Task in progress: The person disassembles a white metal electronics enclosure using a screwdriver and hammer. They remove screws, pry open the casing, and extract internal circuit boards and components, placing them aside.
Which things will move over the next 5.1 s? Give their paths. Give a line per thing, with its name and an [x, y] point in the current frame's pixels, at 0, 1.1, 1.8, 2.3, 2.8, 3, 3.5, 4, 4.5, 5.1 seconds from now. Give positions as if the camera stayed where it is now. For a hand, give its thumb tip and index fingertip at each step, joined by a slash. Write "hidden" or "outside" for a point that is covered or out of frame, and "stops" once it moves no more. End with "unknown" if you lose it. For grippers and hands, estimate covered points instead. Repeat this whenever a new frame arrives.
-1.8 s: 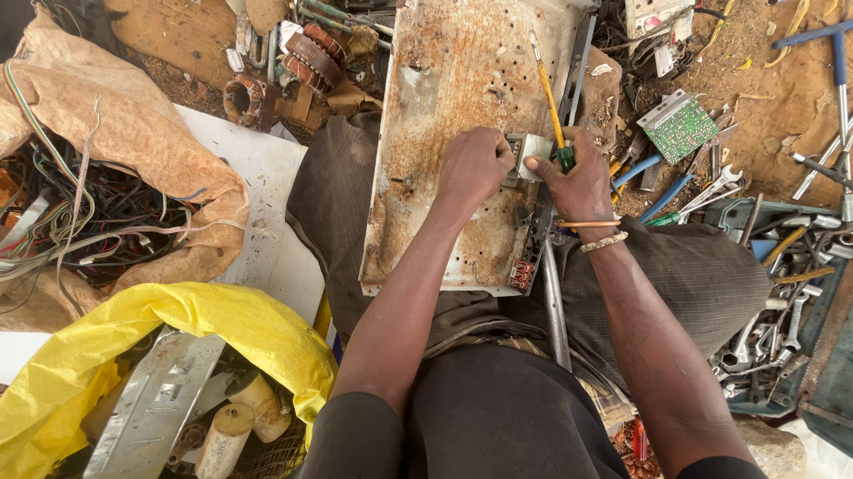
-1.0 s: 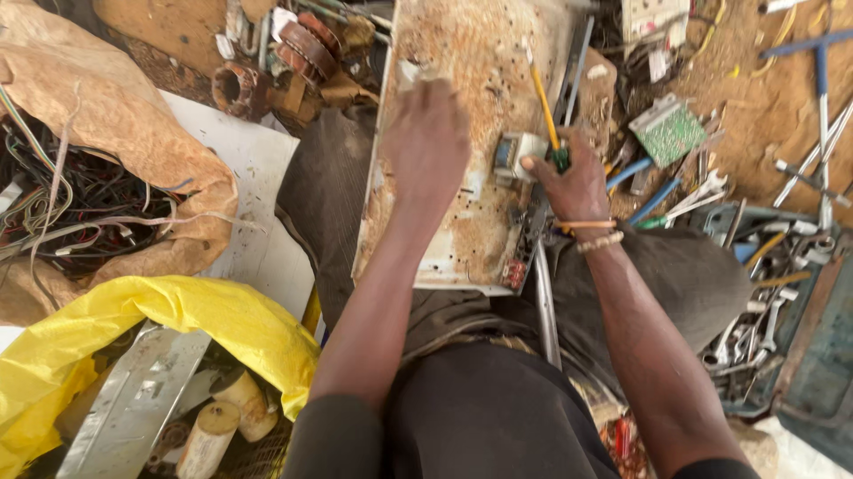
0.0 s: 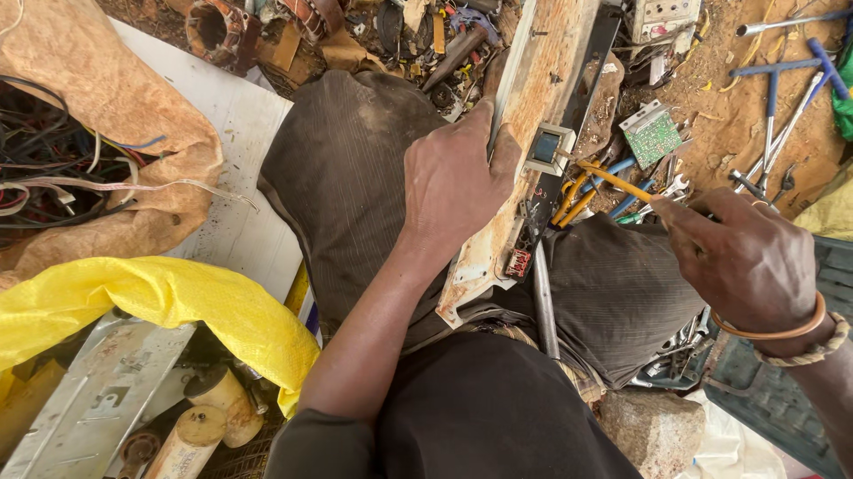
rusty white metal electronics chassis: [530, 133] [545, 127] [542, 132] [537, 130] [547, 136] [550, 136] [564, 139] [548, 140] [540, 144] [567, 150]
screwdriver with yellow shaft and green handle: [646, 198] [657, 204] [650, 207] [641, 194] [629, 196] [619, 197] [550, 232] [562, 153] [552, 191] [597, 144]
left hand: [507, 138]/[482, 99] [520, 143]/[505, 73] [520, 145]/[501, 79] [504, 151]/[489, 84] [516, 161]/[502, 91] [519, 158]/[504, 87] [537, 155]/[524, 82] [552, 158]/[534, 88] [529, 142]/[525, 77] [567, 155]/[569, 87]
right hand: [680, 227]/[663, 205] [669, 230]/[674, 204] [662, 237]/[666, 213] [662, 229]/[645, 198] [642, 218]/[622, 191] [641, 221]/[619, 192] [545, 262]/[556, 236] [542, 170]/[560, 166] [532, 173]/[546, 175] [567, 148]/[580, 147]

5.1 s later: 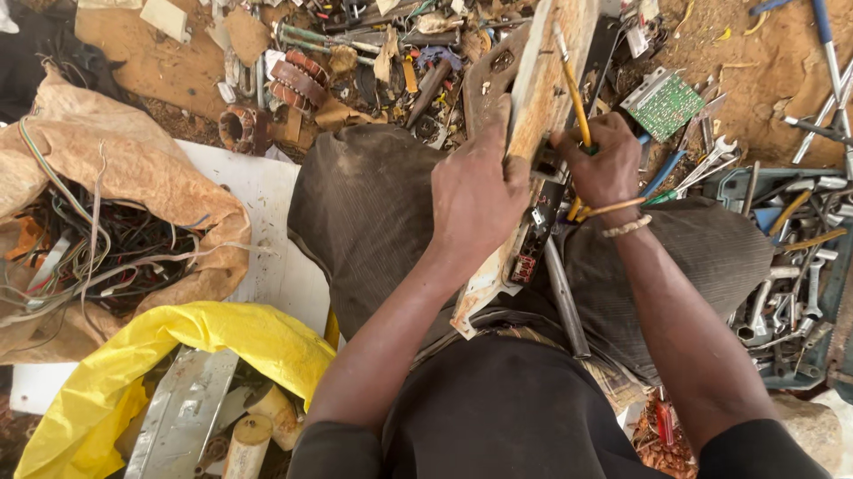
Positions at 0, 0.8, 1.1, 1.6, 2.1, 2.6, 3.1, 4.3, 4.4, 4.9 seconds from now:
rusty white metal electronics chassis: [536, 149] [558, 152] [558, 151] [556, 148] [555, 142] [556, 148] [554, 147] stops
screwdriver with yellow shaft and green handle: [585, 133] [629, 222] [636, 224] [649, 208] [626, 212] [615, 230] [619, 199] [615, 147] [622, 167] [654, 181]
left hand: [510, 159]/[495, 98] [542, 161]/[524, 98] [543, 159]/[528, 98] [541, 165]/[528, 99] stops
right hand: [554, 144]/[569, 140] [620, 227]/[614, 195] [614, 213]/[603, 182] [613, 208]/[597, 165] [608, 207]/[586, 167] [599, 224]/[581, 200] [599, 195]/[585, 167] [569, 134]/[583, 128] [575, 154]/[608, 135] [611, 167]/[587, 158]

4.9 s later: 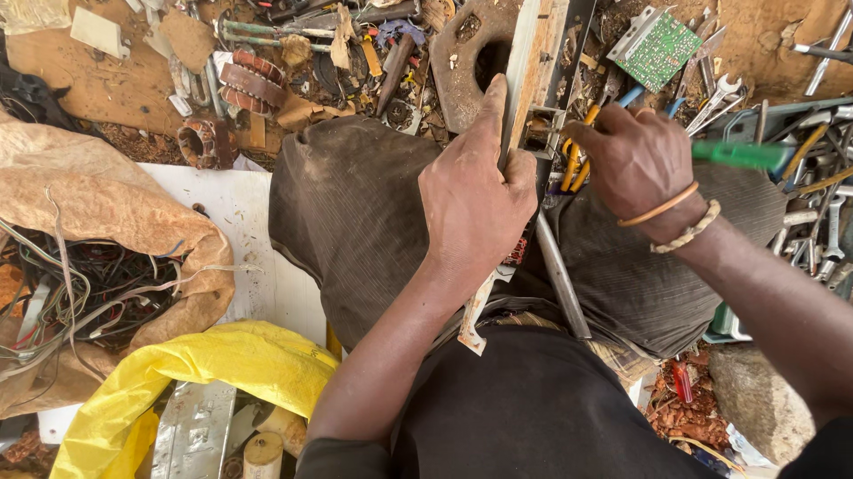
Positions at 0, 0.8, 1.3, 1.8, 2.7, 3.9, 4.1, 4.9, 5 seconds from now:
rusty white metal electronics chassis: [524, 124] [521, 121] [524, 122] [525, 129] [525, 126] [543, 87] [529, 93] [527, 130] [527, 129]
screwdriver with yellow shaft and green handle: [648, 144] [609, 59] [660, 105] [591, 203] [646, 169] [589, 152] [597, 155] [622, 205] [634, 195]
left hand: [512, 151]/[491, 75] [508, 154]/[491, 78] [510, 152]/[488, 78] [501, 148]/[477, 78] [515, 153]/[492, 80] [534, 141]/[511, 67] [522, 135]/[501, 70] [519, 151]/[496, 76] [522, 154]/[499, 80]
right hand: [599, 133]/[572, 125] [592, 102]/[553, 99] [596, 124]/[560, 117] [564, 184]/[549, 151] [572, 175]/[570, 149] [560, 118]/[564, 95] [558, 127]/[575, 87] [590, 172]/[572, 141] [589, 166]/[576, 147]

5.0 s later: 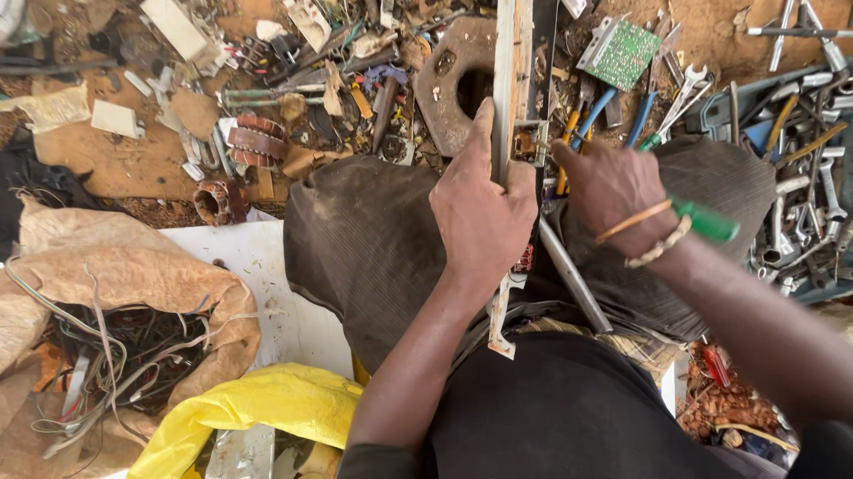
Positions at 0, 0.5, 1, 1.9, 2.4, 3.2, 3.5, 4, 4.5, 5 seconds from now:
screwdriver with yellow shaft and green handle: [626, 186] [576, 95] [639, 159] [640, 163] [646, 142] [652, 133] [644, 153] [617, 184] [578, 150] [596, 95]
left hand: [513, 163]/[481, 102] [501, 160]/[467, 97] [498, 165]/[459, 103] [514, 169]/[480, 103] [512, 166]/[479, 101] [510, 168]/[474, 107] [500, 165]/[464, 109] [486, 162]/[459, 100] [504, 161]/[472, 100] [504, 163]/[471, 104]
right hand: [578, 167]/[563, 152] [551, 150]/[554, 138] [597, 154]/[550, 139] [599, 163]/[566, 134] [597, 150]/[558, 135] [588, 154]/[577, 144] [580, 159]/[550, 137] [569, 154]/[556, 134] [540, 160]/[520, 138] [556, 90]/[558, 68]

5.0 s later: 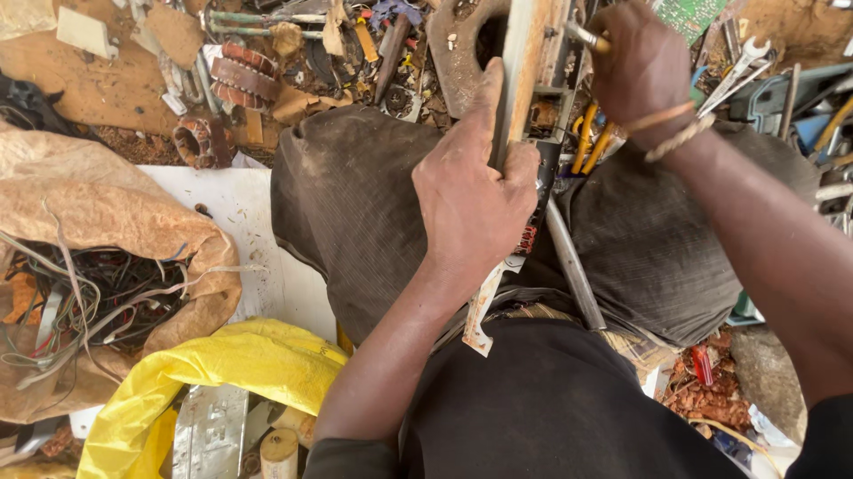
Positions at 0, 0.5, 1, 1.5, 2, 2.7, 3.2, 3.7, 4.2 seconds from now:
screwdriver with yellow shaft and green handle: [637, 64] [675, 152] [697, 118] [648, 176] [688, 136] [624, 116] [606, 100] [649, 145] [675, 152]
right hand: [591, 52]/[598, 25] [606, 144]/[580, 109] [617, 123]/[598, 113] [591, 135]/[579, 119] [617, 127]/[579, 110] [567, 117]/[589, 102] [554, 84]/[562, 85] [600, 118]/[599, 85] [596, 140]/[572, 114]

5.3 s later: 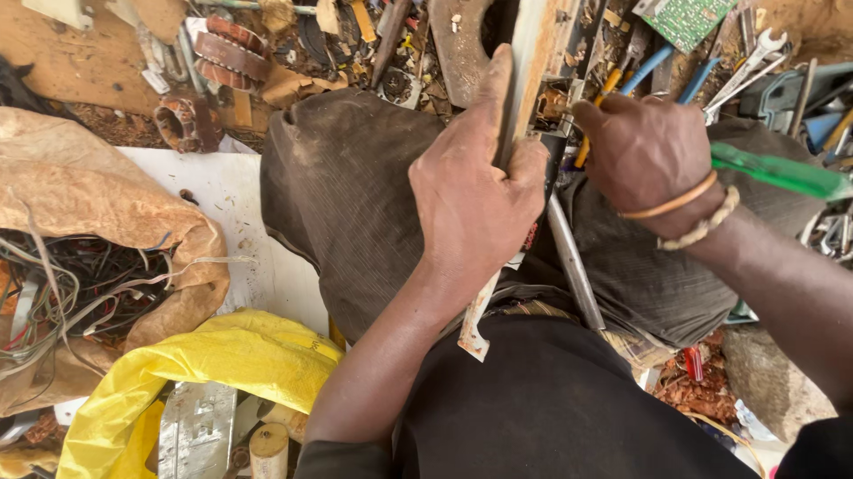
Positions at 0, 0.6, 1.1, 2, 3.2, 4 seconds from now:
screwdriver with yellow shaft and green handle: [682, 145] [674, 146] [700, 153] [655, 146] [667, 139] [650, 143]
left hand: [525, 138]/[497, 53] [521, 138]/[494, 56] [532, 142]/[513, 48] [530, 145]/[504, 62] [516, 146]/[497, 55] [525, 133]/[499, 44]
right hand: [595, 128]/[588, 112] [628, 89]/[625, 95] [611, 126]/[612, 122] [596, 118]/[597, 118] [668, 166]/[658, 125] [661, 162]/[637, 118]

